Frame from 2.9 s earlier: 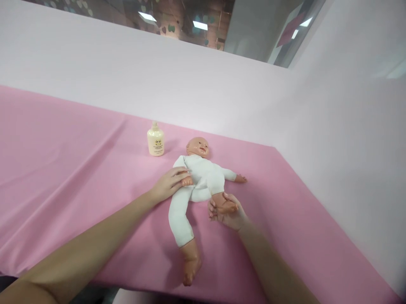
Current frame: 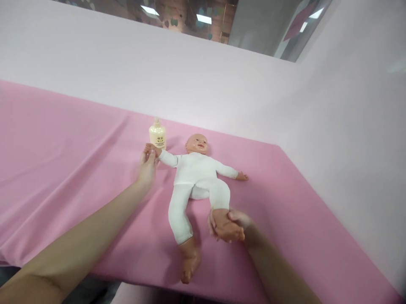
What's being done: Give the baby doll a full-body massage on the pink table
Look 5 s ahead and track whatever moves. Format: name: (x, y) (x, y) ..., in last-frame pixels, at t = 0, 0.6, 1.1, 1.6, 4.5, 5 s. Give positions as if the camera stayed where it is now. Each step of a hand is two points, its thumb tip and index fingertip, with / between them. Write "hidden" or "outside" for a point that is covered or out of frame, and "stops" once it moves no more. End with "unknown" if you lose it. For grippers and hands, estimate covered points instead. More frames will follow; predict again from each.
left hand: (154, 149)/(155, 145) (181, 171)/(185, 163) (146, 151)/(147, 150) unknown
right hand: (227, 213)/(213, 225) (221, 194)/(212, 207) (218, 246)/(208, 239) (218, 209)/(214, 206) (242, 168)/(237, 166) unknown

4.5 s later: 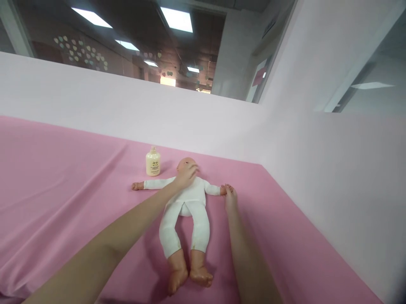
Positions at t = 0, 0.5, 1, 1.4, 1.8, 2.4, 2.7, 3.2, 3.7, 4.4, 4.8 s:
left hand: (197, 173)/(201, 173) (229, 185)/(230, 189) (228, 183)/(228, 187) (227, 184)/(223, 188) (225, 181)/(224, 186) (228, 184)/(225, 190) (226, 184)/(225, 190) (226, 195)/(227, 192) (228, 189)/(224, 190) (225, 184)/(225, 189) (225, 184)/(225, 188)

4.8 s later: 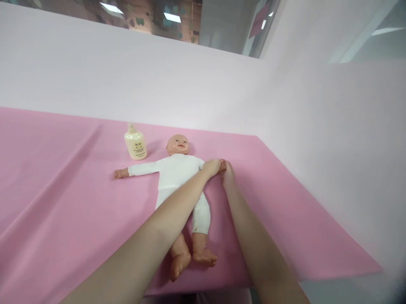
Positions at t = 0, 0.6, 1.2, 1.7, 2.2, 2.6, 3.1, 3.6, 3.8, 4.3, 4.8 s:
left hand: (221, 160)/(221, 164) (222, 160)/(222, 165) (222, 160)/(222, 165) (226, 164)/(227, 165) (225, 203)/(229, 205) outside/(192, 262) (168, 286)/(181, 249) outside/(183, 250) outside/(179, 243) (164, 303)/(183, 245) (181, 276)/(189, 239)

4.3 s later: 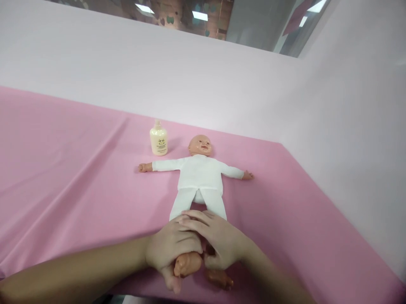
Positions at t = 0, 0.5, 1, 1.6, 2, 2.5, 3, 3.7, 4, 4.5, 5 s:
left hand: outside/(200, 253) (197, 287)/(207, 249) (197, 290)/(198, 254) (189, 279)/(186, 281) (192, 284)/(181, 288) (196, 286)/(201, 286) (195, 274)/(217, 271) (190, 250)/(192, 254) (188, 257)/(192, 263) (188, 252)/(206, 244) (187, 233)/(202, 225)
right hand: (197, 259)/(177, 225) (187, 267)/(178, 222) (189, 264)/(181, 221) (190, 261)/(192, 235) (193, 243)/(204, 239) (199, 238)/(207, 237) (227, 229)/(215, 209) (200, 238)/(197, 239) (202, 241)/(202, 239) (190, 265)/(200, 247) (186, 272)/(192, 253)

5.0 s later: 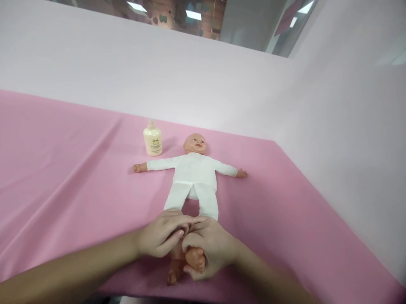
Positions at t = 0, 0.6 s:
left hand: (182, 231)/(196, 222) (180, 192)/(185, 181)
right hand: (182, 269)/(187, 251) (184, 257)/(184, 261)

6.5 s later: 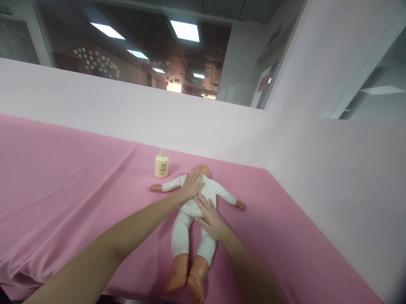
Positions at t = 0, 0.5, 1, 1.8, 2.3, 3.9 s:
left hand: (202, 181)/(201, 170) (201, 197)/(202, 185) (199, 197)/(200, 184) (201, 195)/(204, 187) (197, 193)/(198, 183) (196, 188)/(192, 181)
right hand: (196, 215)/(195, 196) (199, 197)/(203, 186) (195, 188)/(197, 179) (200, 198)/(201, 187) (210, 189)/(215, 185) (189, 212)/(194, 196)

